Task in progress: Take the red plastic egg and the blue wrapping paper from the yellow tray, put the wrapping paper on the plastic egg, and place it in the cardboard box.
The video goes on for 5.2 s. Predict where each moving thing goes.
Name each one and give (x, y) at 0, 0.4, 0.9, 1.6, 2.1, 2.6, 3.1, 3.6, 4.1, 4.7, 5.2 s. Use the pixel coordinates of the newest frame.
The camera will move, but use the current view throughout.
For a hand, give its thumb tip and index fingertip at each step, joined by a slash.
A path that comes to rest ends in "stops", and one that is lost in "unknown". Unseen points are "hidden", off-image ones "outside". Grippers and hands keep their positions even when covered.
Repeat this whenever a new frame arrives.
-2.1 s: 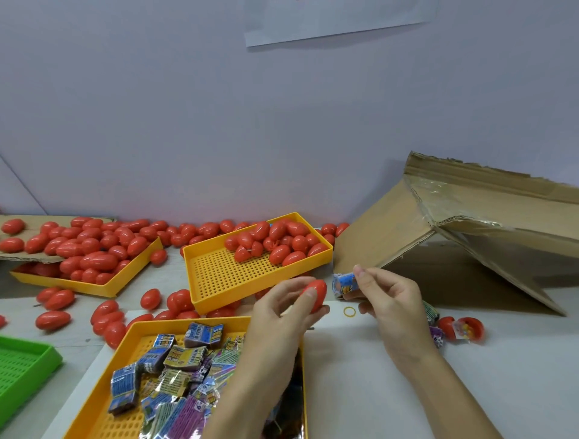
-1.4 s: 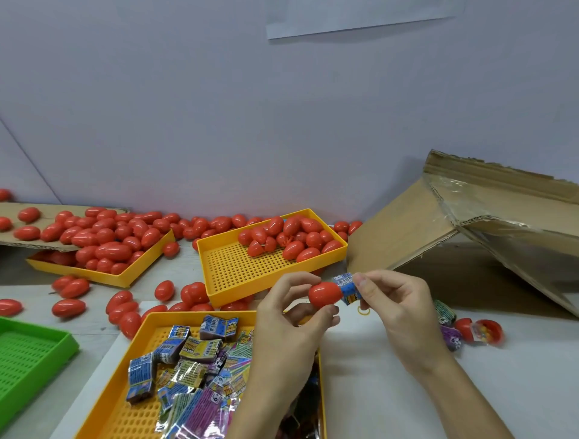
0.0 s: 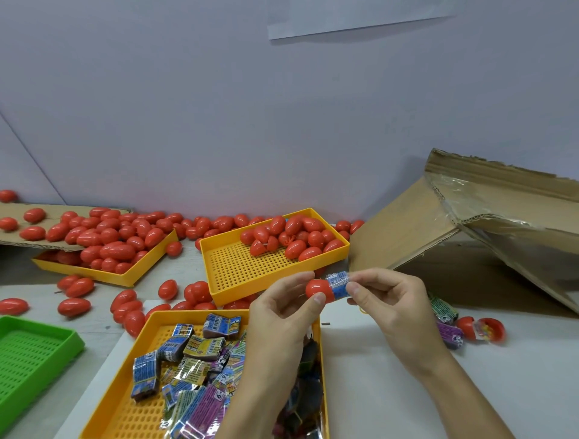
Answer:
right hand: (350, 287)/(343, 279) (350, 289)/(341, 280) (347, 286)/(340, 274) (346, 283)/(339, 274) (349, 283)/(339, 274) (347, 286)/(338, 275) (348, 286)/(338, 276) (348, 284)/(337, 277) (341, 290)/(336, 278) (341, 287)/(348, 257) (326, 295)/(336, 261)

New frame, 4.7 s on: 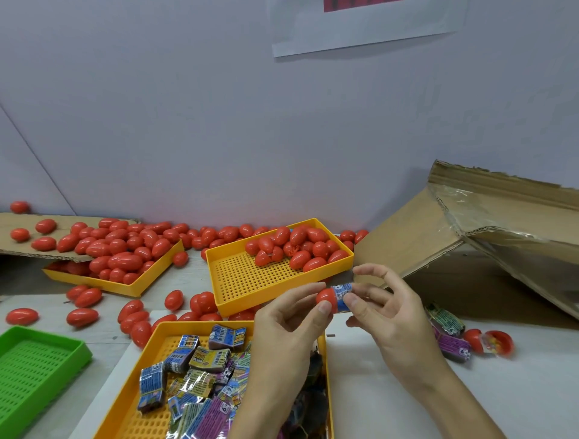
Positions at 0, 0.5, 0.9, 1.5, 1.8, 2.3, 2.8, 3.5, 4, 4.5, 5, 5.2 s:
red plastic egg: (329, 300) (327, 296) (327, 294) (337, 306) (335, 306) (327, 309) (331, 311) (331, 314) (329, 318) (317, 307) (333, 305) (329, 309)
blue wrapper sleeve: (342, 298) (336, 289) (334, 287) (344, 294) (341, 296) (330, 298) (331, 299) (329, 303) (335, 309) (318, 299) (333, 306) (330, 309)
left hand: (333, 306)/(326, 285) (328, 296)/(330, 281) (329, 299)/(325, 286) (346, 312)/(340, 297) (342, 309)/(336, 288) (324, 295)/(329, 293) (326, 292)/(338, 288) (337, 298)/(345, 308) (335, 296)/(355, 312) (338, 297)/(346, 306) (338, 293)/(360, 318) (323, 285)/(348, 304)
right hand: (346, 299)/(352, 269) (331, 307)/(341, 273) (330, 307)/(333, 277) (351, 291)/(342, 285) (349, 293)/(340, 288) (321, 326)/(321, 286) (318, 322)/(322, 284) (321, 331)/(310, 297) (322, 339)/(309, 304) (318, 326)/(313, 287) (324, 327)/(320, 295) (321, 332)/(316, 302)

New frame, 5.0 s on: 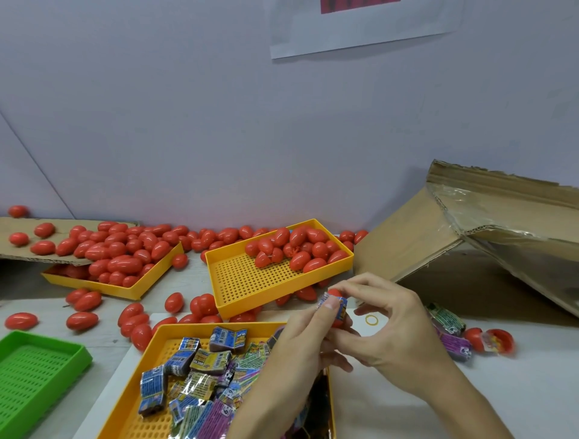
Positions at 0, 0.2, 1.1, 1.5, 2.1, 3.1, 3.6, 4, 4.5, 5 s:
red plastic egg: (334, 306) (329, 309) (325, 303) (329, 305) (325, 298) (327, 306) (329, 298) (326, 296) (327, 291) (328, 289)
blue wrapper sleeve: (334, 307) (330, 309) (323, 301) (329, 303) (324, 297) (327, 302) (328, 297) (326, 293) (327, 286) (329, 290)
left hand: (339, 294)/(361, 318) (323, 286)/(348, 305) (341, 296)/(341, 288) (346, 300)/(328, 287) (335, 290)/(344, 301) (314, 287)/(346, 298) (333, 288)/(351, 298) (314, 288)/(352, 299) (316, 286)/(320, 279) (321, 288)/(324, 272)
right hand: (325, 328)/(320, 296) (322, 333)/(317, 302) (311, 322)/(318, 290) (314, 327)/(322, 295) (317, 317)/(318, 283) (318, 330)/(319, 292) (322, 315)/(317, 285) (316, 321)/(319, 281) (327, 306)/(322, 272) (328, 307)/(324, 272)

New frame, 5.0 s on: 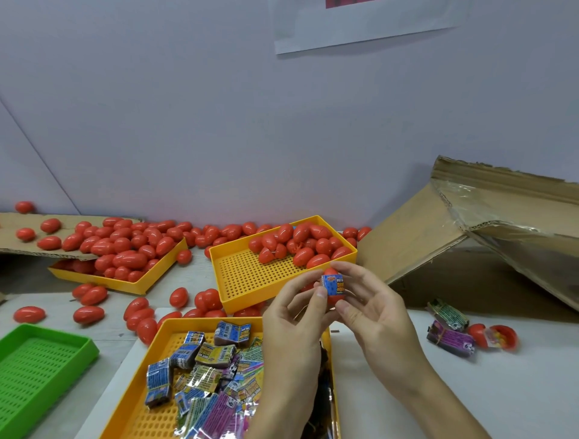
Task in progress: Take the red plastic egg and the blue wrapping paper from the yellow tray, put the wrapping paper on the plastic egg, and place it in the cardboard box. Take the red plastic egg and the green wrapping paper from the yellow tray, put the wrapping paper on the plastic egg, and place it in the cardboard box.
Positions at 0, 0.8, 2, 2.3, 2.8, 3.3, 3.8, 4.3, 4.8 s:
red plastic egg: (332, 284) (434, 200) hidden hidden hidden hidden hidden hidden hidden
blue wrapper sleeve: (333, 285) (433, 196) hidden hidden hidden hidden hidden hidden hidden
red plastic egg: (304, 257) (304, 257) (305, 252) (305, 250) (311, 299) (336, 292) (337, 293) (336, 293) (334, 303)
left hand: (325, 283)/(328, 267) (459, 193)/(433, 201) (300, 244)/(305, 234) (304, 247)/(307, 233) (326, 282)/(328, 302) (264, 321)/(266, 334) (272, 338)/(269, 340) (260, 333)/(261, 340) (271, 301)/(268, 292)
right hand: (331, 302)/(328, 267) (345, 305)/(340, 287) (346, 306)/(331, 302) (347, 304)/(332, 302) (318, 319)/(321, 274) (336, 305)/(337, 282) (336, 305)/(338, 282) (336, 305)/(339, 282) (329, 311)/(330, 293)

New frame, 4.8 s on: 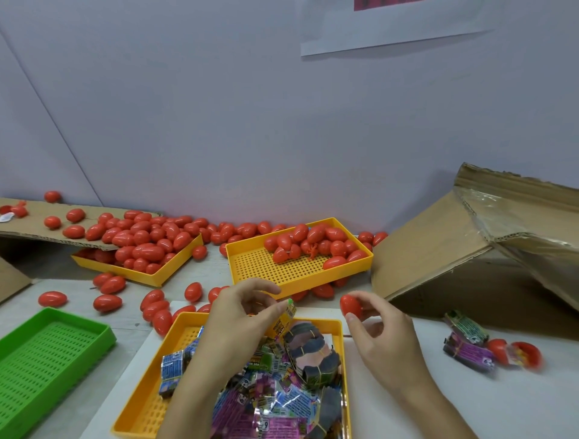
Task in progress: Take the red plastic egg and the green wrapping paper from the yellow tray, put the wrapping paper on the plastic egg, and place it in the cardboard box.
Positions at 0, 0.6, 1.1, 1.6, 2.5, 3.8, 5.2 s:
green wrapper sleeve: (285, 317) (335, 292) (371, 286) (363, 285) (369, 304) (364, 297) (363, 299)
left hand: (286, 301)/(283, 292) (324, 279)/(332, 283) (363, 285)/(363, 284) (352, 280)/(359, 289) (361, 292)/(381, 287) (357, 296)/(361, 293) (356, 295)/(361, 293)
right hand: (342, 315)/(345, 297) (358, 295)/(347, 289) (378, 283)/(373, 286) (377, 282)/(363, 284) (378, 290)/(362, 301) (377, 288)/(364, 297) (367, 291)/(355, 296)

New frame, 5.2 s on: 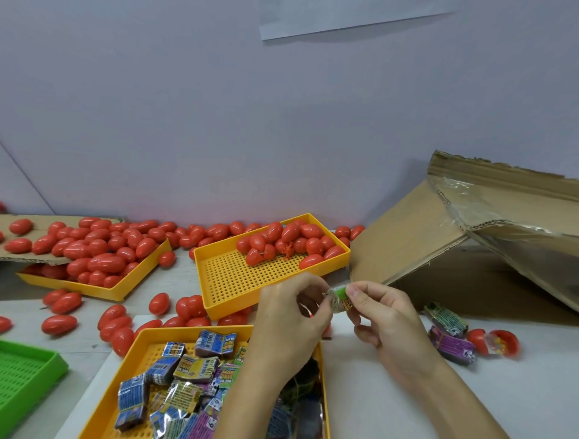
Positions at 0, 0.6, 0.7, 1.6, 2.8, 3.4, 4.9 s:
red plastic egg: (327, 329) (323, 316) (324, 292) (318, 290) (324, 287) (329, 295) (330, 305)
green wrapper sleeve: (340, 300) (351, 295) (352, 293) (355, 289) (349, 285) (349, 282) (343, 294)
left hand: (333, 296)/(337, 294) (334, 302)/(321, 295) (341, 293)/(332, 280) (333, 292)/(322, 273) (332, 291)/(329, 276) (328, 287)/(335, 282) (341, 300)/(331, 292)
right hand: (343, 291)/(332, 298) (355, 284)/(348, 292) (359, 281)/(351, 286) (360, 279)/(351, 286) (359, 282)/(349, 286) (360, 280)/(348, 283) (351, 288)/(342, 289)

